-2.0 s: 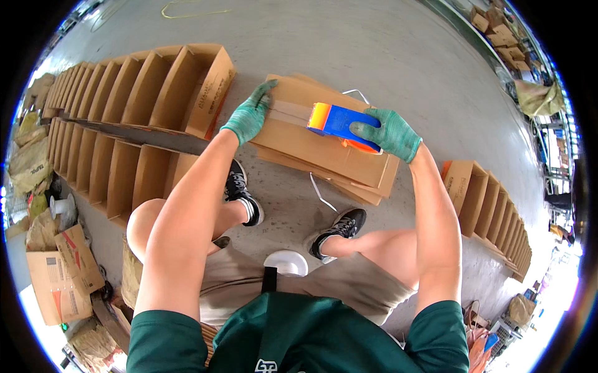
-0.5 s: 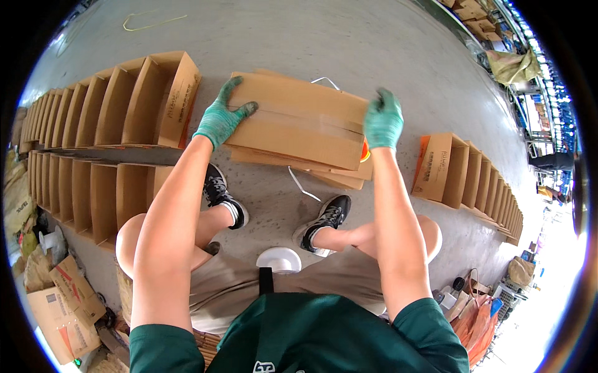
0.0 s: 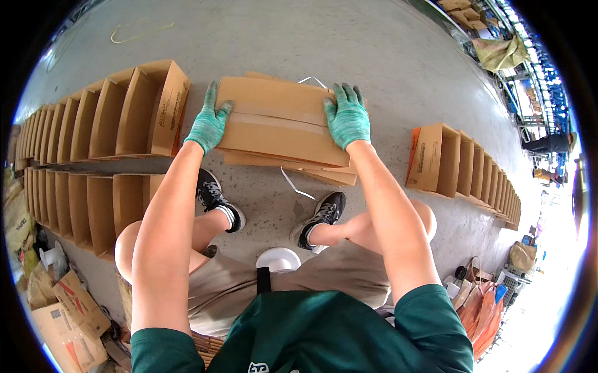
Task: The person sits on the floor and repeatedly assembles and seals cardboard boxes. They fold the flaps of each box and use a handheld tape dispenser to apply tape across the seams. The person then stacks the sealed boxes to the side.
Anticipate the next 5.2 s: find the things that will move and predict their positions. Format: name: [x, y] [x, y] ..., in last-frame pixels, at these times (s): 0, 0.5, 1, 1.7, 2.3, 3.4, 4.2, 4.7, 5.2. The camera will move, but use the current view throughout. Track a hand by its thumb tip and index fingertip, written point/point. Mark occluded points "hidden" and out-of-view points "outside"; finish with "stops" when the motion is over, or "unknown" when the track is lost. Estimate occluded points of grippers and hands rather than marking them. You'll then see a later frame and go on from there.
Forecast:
blue and orange tape dispenser: [349, 139] [349, 139] [349, 139] [349, 139] [349, 139] [344, 127] [362, 162] stops
brown cardboard box with orange stripe: [282, 121] [309, 61] [403, 103] [418, 153] [435, 149] stops
brown cardboard box with orange stripe: hidden [290, 129] [290, 129] [290, 129] [290, 129] [286, 122] [260, 111] [259, 122] [283, 107]
row of nested cardboard boxes: [472, 171] [472, 171] [472, 171] [481, 181] [484, 171] stops
left hand: [228, 104]/[217, 88] [161, 57]/[211, 56] [319, 30]/[312, 21] [214, 122]/[214, 116] [185, 146]/[186, 141] [233, 115]/[230, 111] [174, 108]/[166, 95] [165, 88]/[160, 102] [235, 122]/[230, 106]
right hand: [325, 99]/[334, 83] [423, 82]/[387, 69] [435, 159]/[430, 154] [402, 176]/[405, 166] [431, 171]/[434, 166] [334, 148]/[333, 141] [342, 106]/[344, 74] [337, 132]/[332, 116] [328, 120]/[321, 108]

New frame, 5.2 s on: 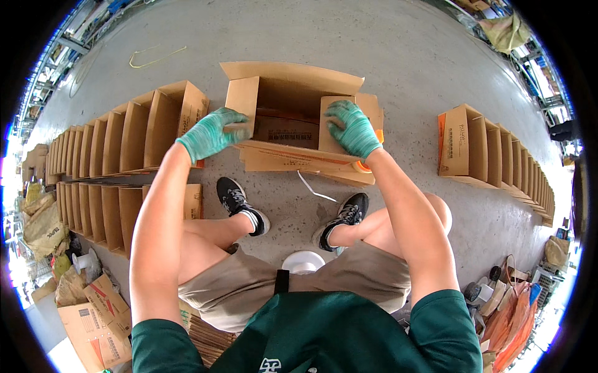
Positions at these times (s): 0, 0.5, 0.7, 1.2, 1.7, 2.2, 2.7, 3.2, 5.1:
blue and orange tape dispenser: [368, 157] [368, 157] [368, 157] [368, 157] [377, 145] [333, 78] [306, 113] [307, 113] [407, 126]
brown cardboard box with orange stripe: [292, 114] [288, 114] [286, 124] [292, 126] [296, 126] [292, 126] [284, 127] [273, 127] [293, 127]
left hand: [244, 132]/[241, 118] [250, 119]/[224, 94] [249, 117]/[219, 91] [235, 119]/[233, 100] [231, 122]/[228, 103] [234, 122]/[230, 102] [234, 111]/[228, 99] [278, 113]/[295, 120] [246, 118]/[237, 101]
right hand: [335, 121]/[327, 110] [355, 84]/[361, 76] [346, 107]/[345, 95] [336, 119]/[339, 100] [354, 159]/[355, 150] [363, 77]/[357, 64] [321, 107]/[324, 106] [326, 107]/[331, 110] [412, 125]/[416, 119]

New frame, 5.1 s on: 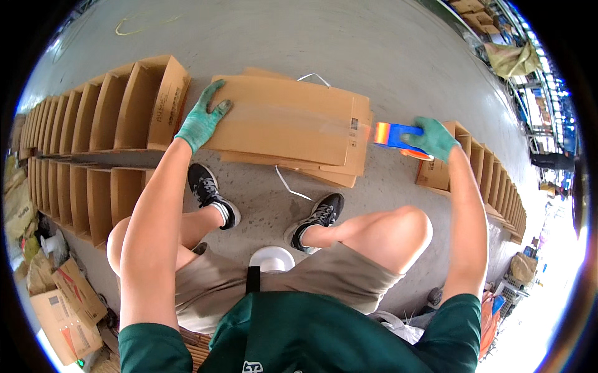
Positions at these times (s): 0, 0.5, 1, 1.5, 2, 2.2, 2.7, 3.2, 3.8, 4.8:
blue and orange tape dispenser: [402, 139] [358, 134] [356, 132] [356, 152] [356, 152] [356, 152] [356, 152] [356, 152] [349, 143] [360, 145]
brown cardboard box with orange stripe: [280, 119] [279, 120] [280, 119] [284, 122] [280, 118] [274, 88] [397, 87] [433, 156] [428, 148] [428, 148]
brown cardboard box with orange stripe: [290, 163] [290, 163] [290, 163] [290, 163] [290, 163] [290, 163] [290, 163] [290, 163] [303, 127] [260, 83]
left hand: [231, 104]/[224, 83] [236, 108]/[225, 82] [241, 103]/[230, 78] [233, 102]/[224, 78] [217, 94]/[211, 105] [175, 70]/[201, 79] [297, 45]/[293, 23] [223, 104]/[226, 98] [218, 127]/[217, 121] [175, 112]/[175, 101]
right hand: [406, 139]/[410, 132] [357, 135]/[357, 129] [347, 149]/[345, 138] [262, 86]/[270, 67] [352, 97]/[339, 102] [400, 81]/[367, 73] [442, 163]/[441, 151] [429, 176]/[431, 170] [332, 166]/[328, 156] [336, 152]/[340, 145]

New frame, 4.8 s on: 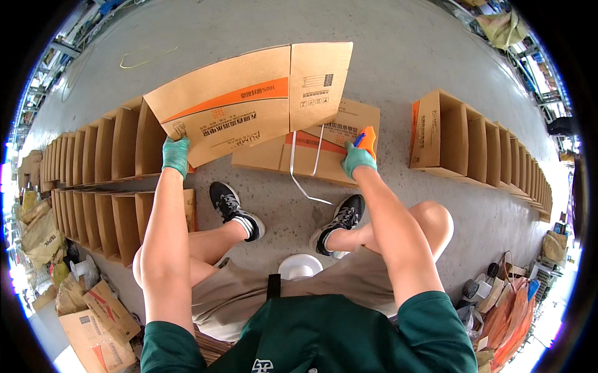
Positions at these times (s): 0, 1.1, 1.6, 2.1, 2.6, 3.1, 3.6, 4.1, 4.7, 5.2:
blue and orange tape dispenser: [365, 142] hidden [357, 160] [357, 160] [357, 160] [357, 160] [356, 106] [284, 118] [289, 121] [290, 119]
brown cardboard box with orange stripe: [252, 101] [256, 137] [286, 125] [281, 123] [278, 135] [281, 133] [281, 131] [283, 132] [272, 135] [272, 135]
left hand: [184, 141]/[182, 130] [166, 116]/[161, 124] [224, 141]/[218, 123] [238, 126]/[218, 109] [223, 126]/[212, 106] [220, 128]/[215, 106] [220, 129]/[216, 107] [223, 128]/[218, 107] [251, 117]/[275, 129] [266, 114]/[284, 117]
right hand: [343, 154]/[346, 146] [326, 121]/[314, 107] [324, 121]/[317, 111] [353, 79]/[352, 79] [324, 122]/[324, 104] [352, 115]/[356, 101] [356, 118]/[356, 116] [311, 108]/[307, 101] [320, 109]/[325, 113] [320, 113]/[326, 113]

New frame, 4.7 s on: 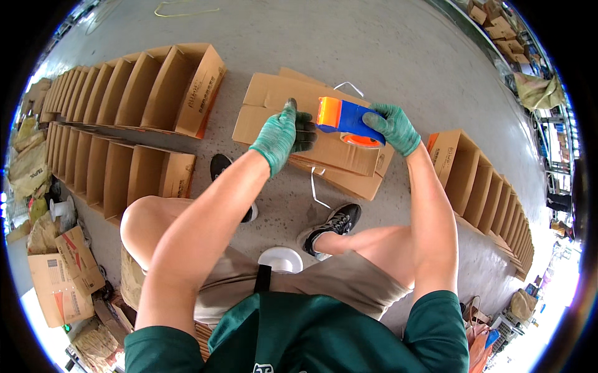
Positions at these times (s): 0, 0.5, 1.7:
blue and orange tape dispenser: [350, 122] [353, 121] [327, 113]
left hand: [293, 100]/[311, 120] [309, 102]/[324, 111] [246, 98]/[242, 86]
right hand: [363, 117]/[363, 121] [361, 120]/[364, 122] [331, 121]/[352, 123]

